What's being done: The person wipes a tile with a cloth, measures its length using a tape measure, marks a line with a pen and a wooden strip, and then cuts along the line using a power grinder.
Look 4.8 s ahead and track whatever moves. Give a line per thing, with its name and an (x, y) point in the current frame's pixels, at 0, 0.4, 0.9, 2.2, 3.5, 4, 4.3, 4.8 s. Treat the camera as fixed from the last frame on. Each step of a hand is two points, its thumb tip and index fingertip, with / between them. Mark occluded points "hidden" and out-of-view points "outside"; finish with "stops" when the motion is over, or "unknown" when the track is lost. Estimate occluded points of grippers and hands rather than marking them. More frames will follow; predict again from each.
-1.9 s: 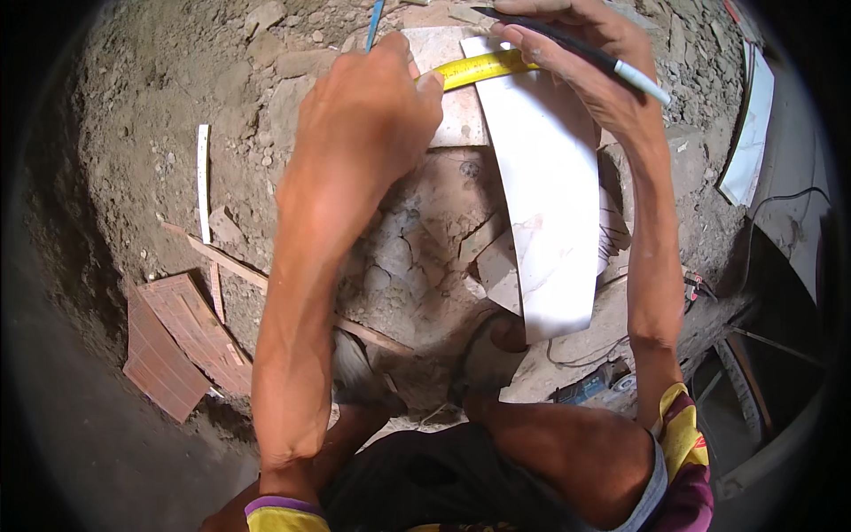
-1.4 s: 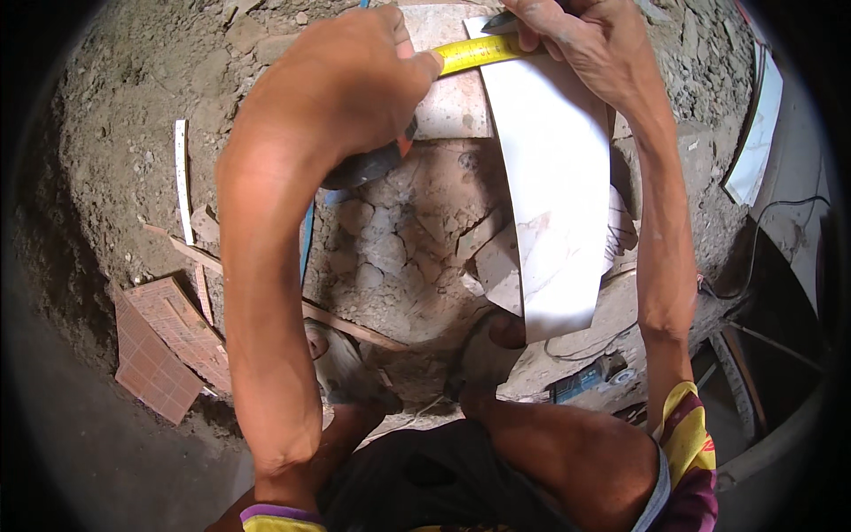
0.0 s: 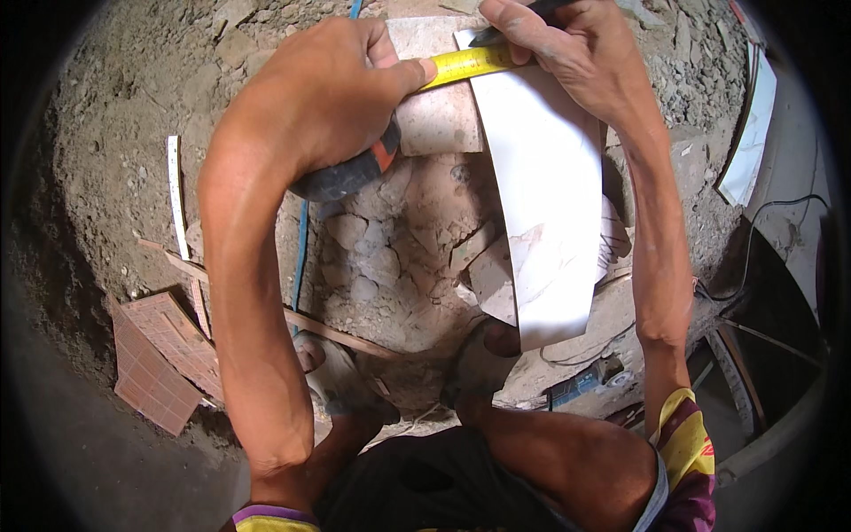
orange and black tape measure: (352, 170) (358, 166) (345, 157) (345, 167) (345, 168) (369, 177) (430, 294) (481, 348)
black marker pen with white cap: (519, 20) (696, 73) (518, 23) (491, 30) (487, 27) (681, 131) (668, 246) (607, 348)
left hand: (435, 70)/(372, 89) (440, 70)/(378, 91) (430, 70)/(369, 85) (419, 77)/(365, 91) (424, 78)/(367, 93) (428, 85)/(378, 107) (474, 222)/(434, 240) (495, 339)/(473, 342)
right hand: (493, 3)/(518, 32) outside (501, 17)/(507, 32) outside/(511, 31) outside/(501, 24) (636, 59)/(640, 32) (627, 203)/(641, 178) (586, 318)/(600, 307)

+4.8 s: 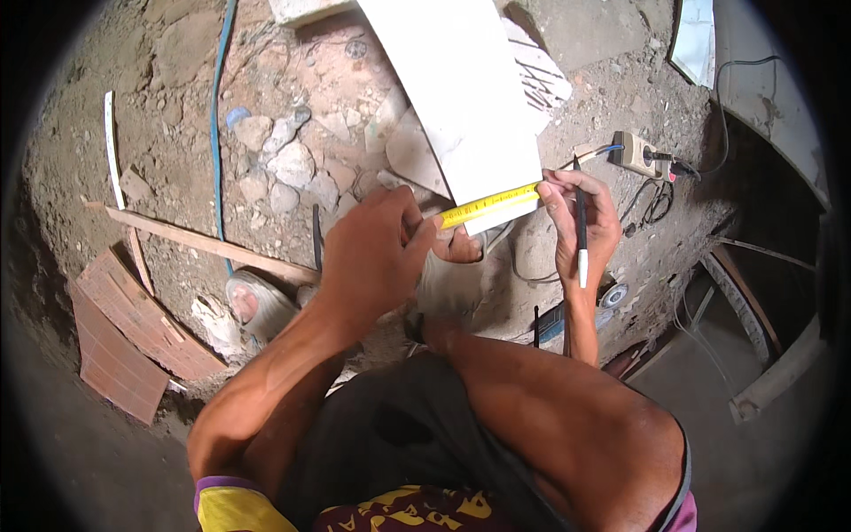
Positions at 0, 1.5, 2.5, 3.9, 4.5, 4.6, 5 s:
orange and black tape measure: (419, 239) (361, 240) (338, 239) (340, 238) (351, 258) (350, 239) (178, 142)
black marker pen with white cap: (581, 223) (504, 144) (495, 93) (502, 90) (650, 96) (667, 116) (305, 282)
left hand: (431, 223)/(406, 231) (390, 175)/(359, 191) (384, 170)/(344, 191) (383, 169)/(347, 191) (386, 195)/(398, 130) (348, 191)/(337, 91) (150, 111)/(92, 107)
right hand: (544, 189)/(558, 175) (457, 142)/(450, 111) (438, 114)/(453, 124) (447, 108)/(460, 121) (609, 18)/outside (609, 24)/outside (293, 285)/(282, 268)

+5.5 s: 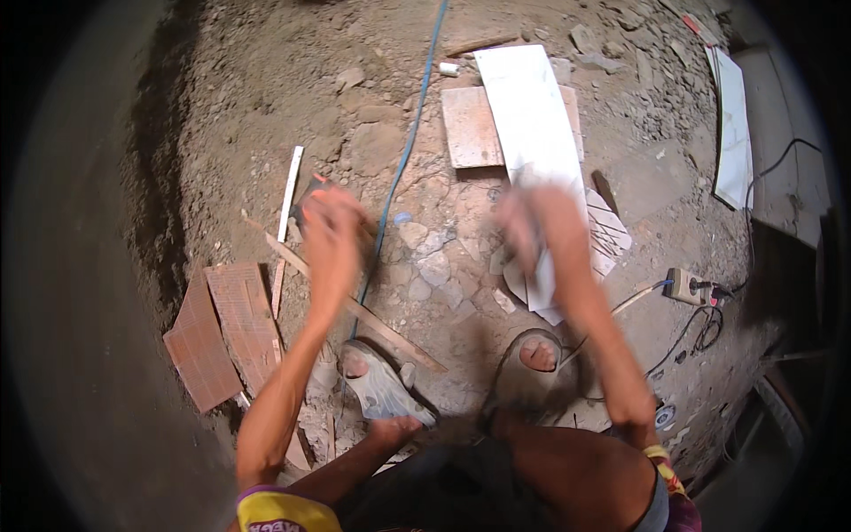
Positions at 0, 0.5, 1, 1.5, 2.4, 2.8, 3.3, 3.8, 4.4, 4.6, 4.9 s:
black marker pen with white cap: (535, 233) (564, 59) (693, 298) (589, 363) (494, 351) (622, 377) (614, 364) (614, 355) (625, 350) stops
long white marble-look tile: (539, 146) (555, 171) (560, 195) (555, 185) (544, 187) stops
long thin wooden strip: (348, 302) (348, 302) (348, 302) (348, 302) (340, 290) (516, 205) (557, 194) (554, 194) (556, 208) stops
left hand: (365, 208)/(367, 216) (556, 322)/(554, 308) (436, 162)/(427, 146) (501, 65)/(488, 43) (281, 200)/(252, 196) (474, 84)/(426, 70) (520, 68)/(497, 46) (509, 70)/(490, 43) (524, 76)/(497, 48) (522, 76)/(496, 46) (531, 78)/(500, 44)
right hand: (505, 219)/(507, 199) (539, 52)/(541, 41) (680, 265)/(683, 261) (577, 350)/(585, 337) (474, 361)/(478, 329) (602, 357)/(609, 339) (588, 342)/(607, 334) (582, 338)/(607, 327) (596, 336)/(618, 325) stops

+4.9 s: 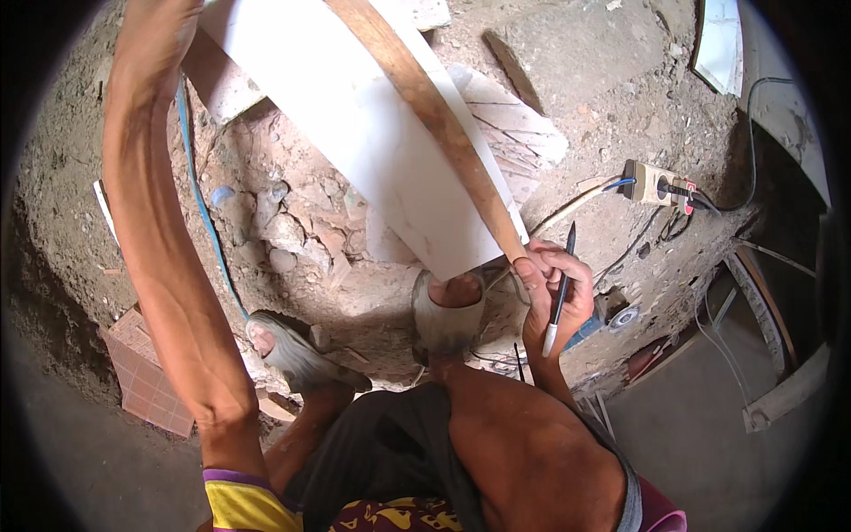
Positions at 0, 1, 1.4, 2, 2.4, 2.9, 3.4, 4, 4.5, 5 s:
black marker pen with white cap: (561, 290) (557, 285) (557, 286) (557, 284) (557, 284) (562, 282) (561, 281) (572, 75) outside outside
long thin wooden strip: (425, 100) (403, 72) (407, 71) (404, 70) (407, 68) (440, 101) (434, 105) (411, 75) (390, 48) (397, 49)
right hand: (520, 268)/(546, 256) (513, 266)/(539, 252) (513, 267)/(539, 253) (515, 266)/(540, 252) (514, 268)/(539, 253) (514, 265)/(541, 248) (513, 265)/(544, 244) (531, 37)/(534, 10) unknown

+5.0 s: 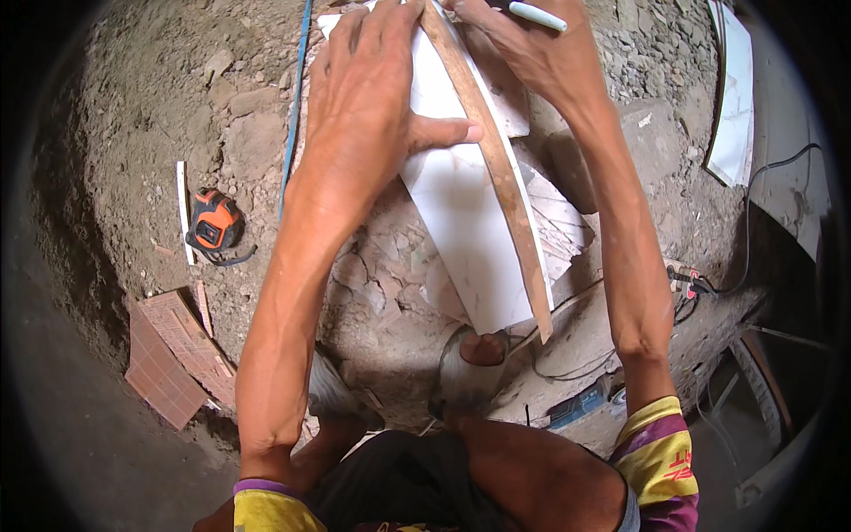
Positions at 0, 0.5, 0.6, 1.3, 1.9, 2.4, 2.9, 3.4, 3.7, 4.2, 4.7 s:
black marker pen with white cap: (512, 8) (555, 138) (569, 185) (577, 361) (544, 361) (500, 351) (576, 423) (585, 427) (533, 347) (531, 342) (508, 205)
long thin wooden strip: (495, 153) (494, 164) (494, 160) (462, 152) (436, 154) (251, 206) stops
blue angle grinder: (578, 406) (578, 406) (578, 406) (578, 406) (578, 406) (578, 406) (578, 406) (578, 406) (578, 406) (578, 406) (605, 403)
left hand: (457, 127)/(402, 5) (449, 126)/(401, 8) (453, 123)/(405, 1) (431, 120)/(379, 7) (255, 13)/(252, 1) (493, 372)/(524, 312) (261, 317)/(336, 261) (429, 341)/(470, 309) (410, 313)/(427, 284) (490, 320)/(489, 289) (456, 152)/(436, 120)
right hand: outside (514, 122)/(513, 104) (536, 173)/(535, 157) (567, 362)/(570, 351) (529, 383)/(510, 382) (506, 362)/(458, 351) (589, 429)/(584, 395) (614, 503)/(648, 456) (548, 403)/(576, 392) (546, 381)/(568, 357) (591, 395)/(610, 404)

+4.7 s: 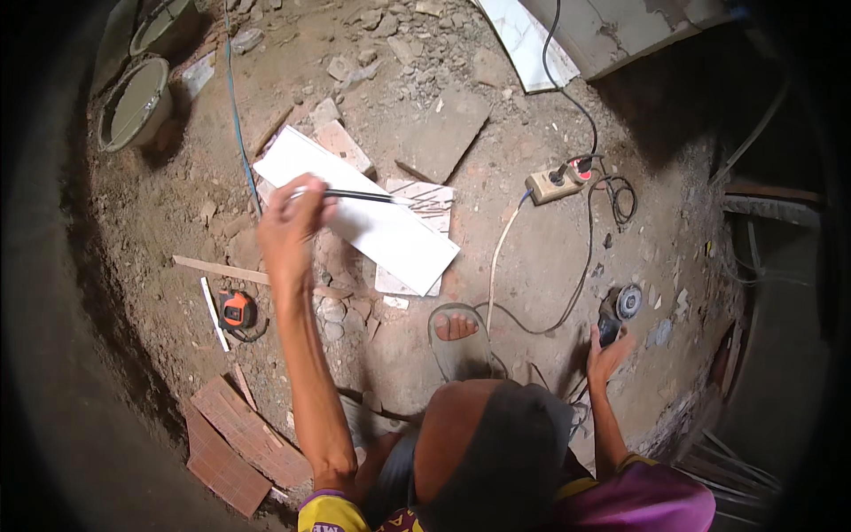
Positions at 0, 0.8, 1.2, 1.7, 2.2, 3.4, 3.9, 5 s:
black marker pen with white cap: (352, 194) (286, 273) (266, 301) stops
long white marble-look tile: (359, 210) (359, 210) (366, 189) (351, 185) (324, 171) (374, 215) (372, 213) (358, 203)
blue angle grinder: (612, 323) (621, 324) (610, 328) (512, 235) (394, 205) (292, 151) (290, 145) (283, 143)
left hand: (309, 182)/(308, 180) (274, 253)/(264, 252) (357, 209)/(361, 213) (415, 218)/(450, 205) (397, 218)/(438, 234) (359, 219)/(363, 222) (353, 213)/(350, 220) (364, 226)/(272, 163)
right hand: (596, 326)/(621, 323) (584, 349)/(607, 353) (555, 350)/(576, 349) (538, 296)/(504, 264) (468, 254)/(407, 250) (321, 193)/(330, 164) (317, 189)/(325, 160) (308, 185)/(312, 158)

